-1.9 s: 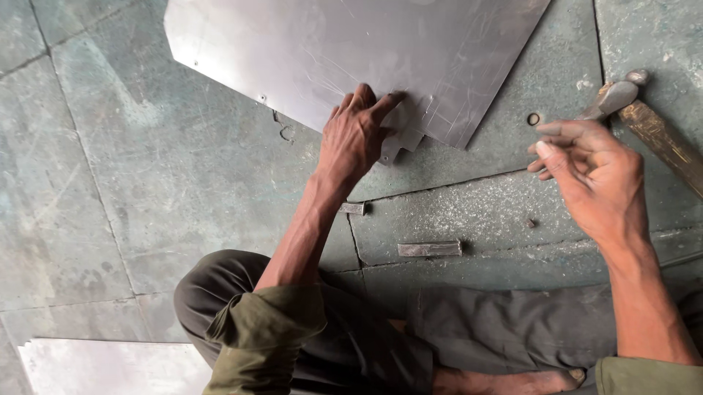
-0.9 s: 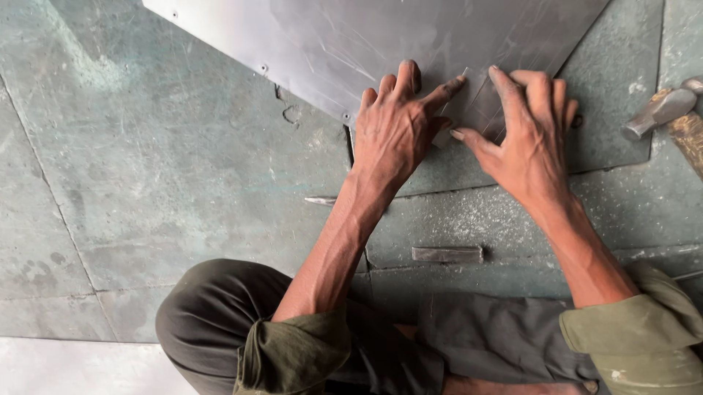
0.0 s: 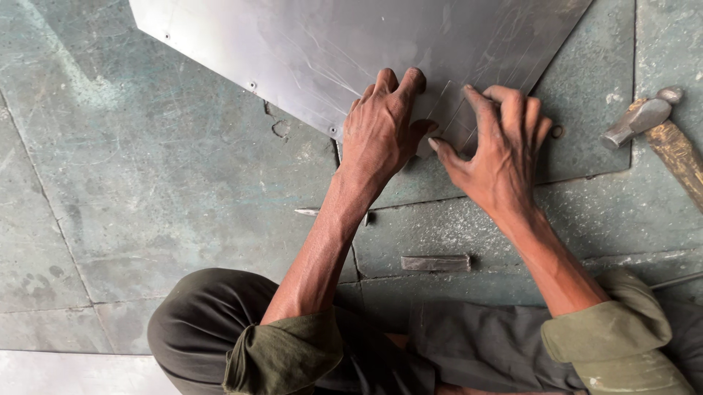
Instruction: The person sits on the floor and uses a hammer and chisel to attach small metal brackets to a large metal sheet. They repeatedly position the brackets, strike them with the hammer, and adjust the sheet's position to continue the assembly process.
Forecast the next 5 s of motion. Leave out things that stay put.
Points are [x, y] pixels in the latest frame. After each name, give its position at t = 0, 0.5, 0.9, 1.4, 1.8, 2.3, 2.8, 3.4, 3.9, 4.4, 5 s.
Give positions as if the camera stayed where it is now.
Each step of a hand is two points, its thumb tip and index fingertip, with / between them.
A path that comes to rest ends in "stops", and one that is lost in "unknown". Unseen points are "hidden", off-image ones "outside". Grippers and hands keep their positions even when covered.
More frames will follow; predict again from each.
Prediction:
ball-peen hammer with wooden handle: [673, 149] [673, 149] [673, 149] [699, 151] [542, 119] outside outside outside outside [548, 85] outside
large notched metal sheet: [368, 44] [368, 44] [368, 44] [368, 44] [368, 44] [368, 44] [387, 32] [372, 37] [370, 43] stops
left hand: [432, 126]/[420, 86] [430, 124]/[403, 117] [435, 126]/[406, 119] [428, 115]/[414, 100] [422, 106]/[414, 95] [430, 105]/[414, 90] [430, 114]/[406, 109] [433, 114]/[412, 103] [430, 109]/[412, 91] [431, 105]/[410, 92] [433, 104]/[414, 87]
right hand: [434, 149]/[470, 93] [429, 152]/[466, 96] [456, 143]/[495, 91] [684, 170]/outside [549, 118]/[536, 87] outside [518, 115]/[516, 112] [532, 124]/[527, 112] [696, 142]/outside [546, 116]/[540, 76] [630, 158]/[635, 144]

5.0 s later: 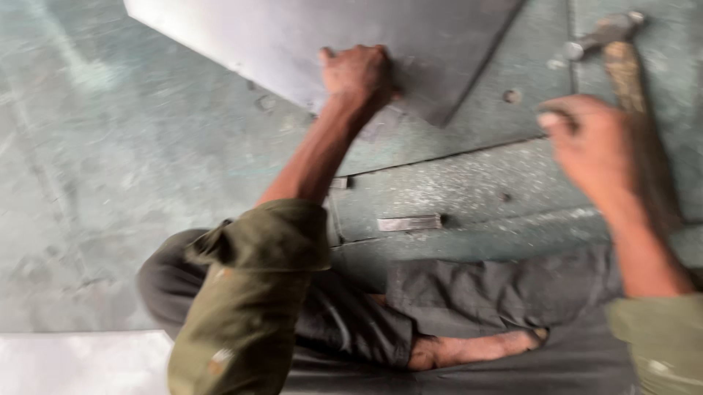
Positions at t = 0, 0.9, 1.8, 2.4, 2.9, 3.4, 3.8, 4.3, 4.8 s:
ball-peen hammer with wooden handle: [627, 88] [627, 88] [627, 88] [627, 88] [627, 88] [627, 88] [627, 88] [550, 106] [472, 90]
small dark metal nut: [504, 197] [504, 197] [504, 197] [495, 194] [410, 60] [406, 64] [419, 182] stops
right hand: [553, 121]/[555, 110] [539, 139]/[548, 139] [550, 140]/[557, 139] [497, 196]/[499, 178] [419, 57]/[416, 47] [417, 69]/[410, 50] [618, 135]/[659, 98] [543, 157]/[577, 124] [504, 147]/[520, 105]

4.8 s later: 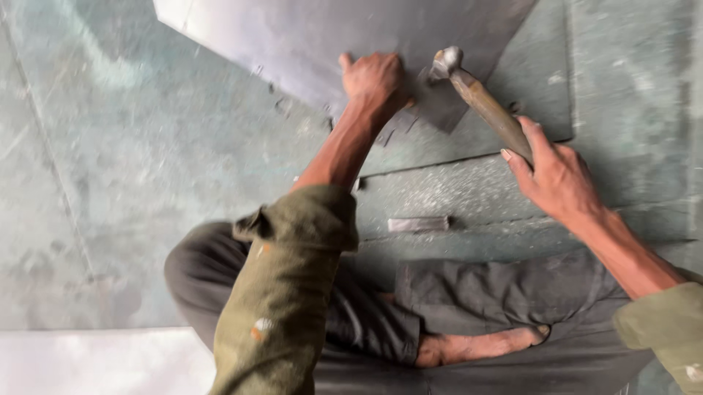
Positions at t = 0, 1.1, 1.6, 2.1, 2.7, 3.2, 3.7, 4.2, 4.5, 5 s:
ball-peen hammer with wooden handle: [485, 106] [551, 123] [510, 105] [648, 189] [526, 118] [480, 125] [490, 130] [526, 150] [511, 249] [476, 106]
left hand: [411, 108]/[395, 90] [416, 107]/[401, 85] [408, 105]/[402, 91] [411, 98]/[404, 94] [402, 87]/[406, 84] [411, 95]/[403, 82] [413, 91]/[407, 82] [416, 104]/[400, 88] [387, 136]/[379, 129] [375, 168]/[366, 175]
right hand: [513, 160]/[528, 123] [571, 185]/[571, 180] [520, 181]/[541, 158] [578, 187]/[592, 169] [517, 193]/[533, 188] [517, 183]/[534, 174] [510, 197]/[529, 185] [533, 226]/[541, 232] [524, 284]/[514, 269] [492, 160]/[499, 120]

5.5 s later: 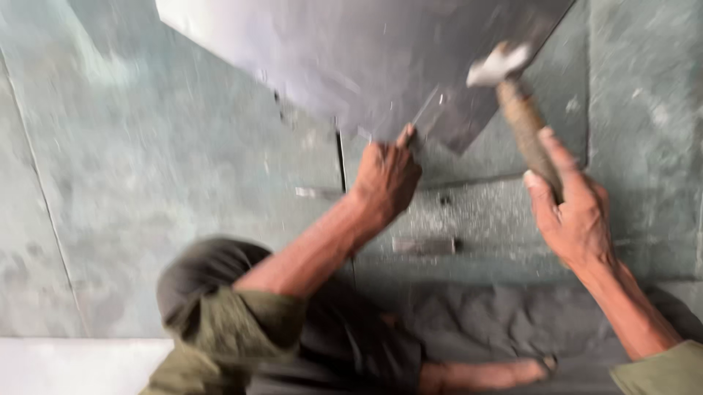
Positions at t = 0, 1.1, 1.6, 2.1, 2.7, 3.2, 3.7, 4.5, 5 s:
ball-peen hammer with wooden handle: [523, 118] [502, 277] [502, 277] [502, 277] [504, 266] [482, 148] [481, 130] [511, 113] [507, 108]
large notched metal sheet: [368, 49] [368, 49] [365, 58] [414, 67] [391, 77] [390, 81] [397, 74] stops
tiny metal rivet: [580, 198] [580, 198] [551, 189] [430, 125] hidden hidden hidden hidden hidden
left hand: [402, 165]/[394, 172] [414, 148]/[398, 136] [379, 149]/[383, 153] [395, 103]/[385, 135] [397, 126]/[390, 142] [392, 134]/[389, 149] [428, 176]/[416, 173] [402, 133]/[398, 130] [401, 138]/[398, 135]
right hand: [521, 167]/[538, 122] [558, 220]/[566, 202] [558, 192]/[555, 183] [441, 137]/[438, 129] [485, 262]/[517, 219] [483, 162]/[473, 127] [480, 152]/[485, 113] [474, 129]/[500, 121] [479, 134]/[504, 116]

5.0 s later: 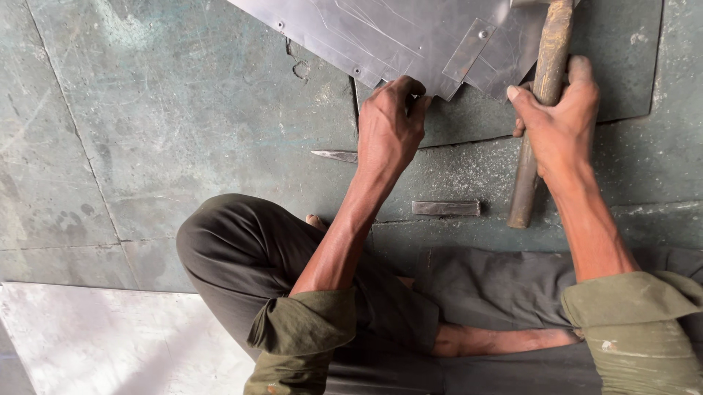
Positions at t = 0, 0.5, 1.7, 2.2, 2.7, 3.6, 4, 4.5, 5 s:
ball-peen hammer with wooden handle: [551, 59] [512, 102] [579, 121] [504, 83] [539, 102] [614, 99] [601, 104] outside outside
left hand: [423, 99]/[420, 96] [433, 102]/[425, 103] [428, 74]/[444, 48] [418, 63]/[435, 39] [439, 83]/[447, 46] [439, 58]/[438, 53] [430, 60]/[436, 31] [434, 51]/[444, 24] [439, 41]/[449, 16]
right hand: [516, 92]/[548, 69] [510, 136]/[509, 91] [550, 130]/[581, 79] [518, 113]/[521, 72] [546, 128]/[565, 81] [598, 213]/[622, 203] [606, 208]/[630, 186] [674, 247]/[673, 232] [643, 226]/[647, 216]

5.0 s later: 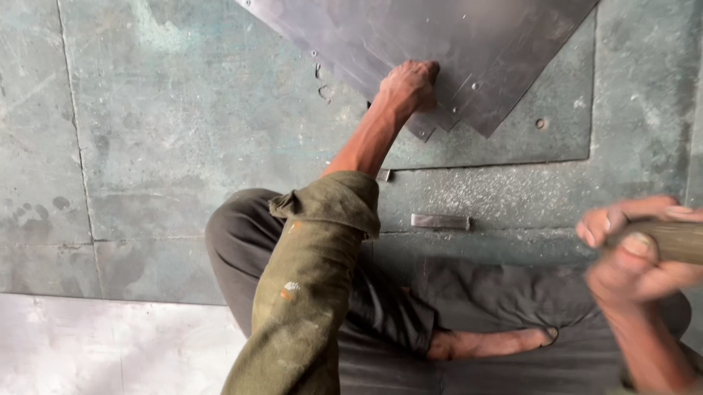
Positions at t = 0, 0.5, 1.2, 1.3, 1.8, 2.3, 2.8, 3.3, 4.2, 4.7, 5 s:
ball-peen hammer with wooden handle: [678, 239] [670, 234] [617, 97] [641, 138] [532, 261] [532, 261] [532, 261] [532, 261] [504, 123] [494, 116] [492, 119]
left hand: [421, 90]/[430, 75] [420, 92]/[433, 79] [429, 95]/[438, 78] [427, 97]/[437, 81] [428, 106]/[427, 98] [359, 90]/[367, 97] [387, 46]/[394, 71] [381, 51]/[387, 71] [395, 152]/[429, 124] stops
right hand: [577, 215]/[579, 211] [576, 217]/[579, 206] [564, 203]/[576, 208] [554, 201]/[567, 203] [560, 278]/[566, 271] [488, 132]/[474, 112] [473, 120]/[464, 108] [478, 143]/[458, 134] [502, 150]/[504, 111] [492, 143]/[492, 107] [492, 147]/[490, 112]

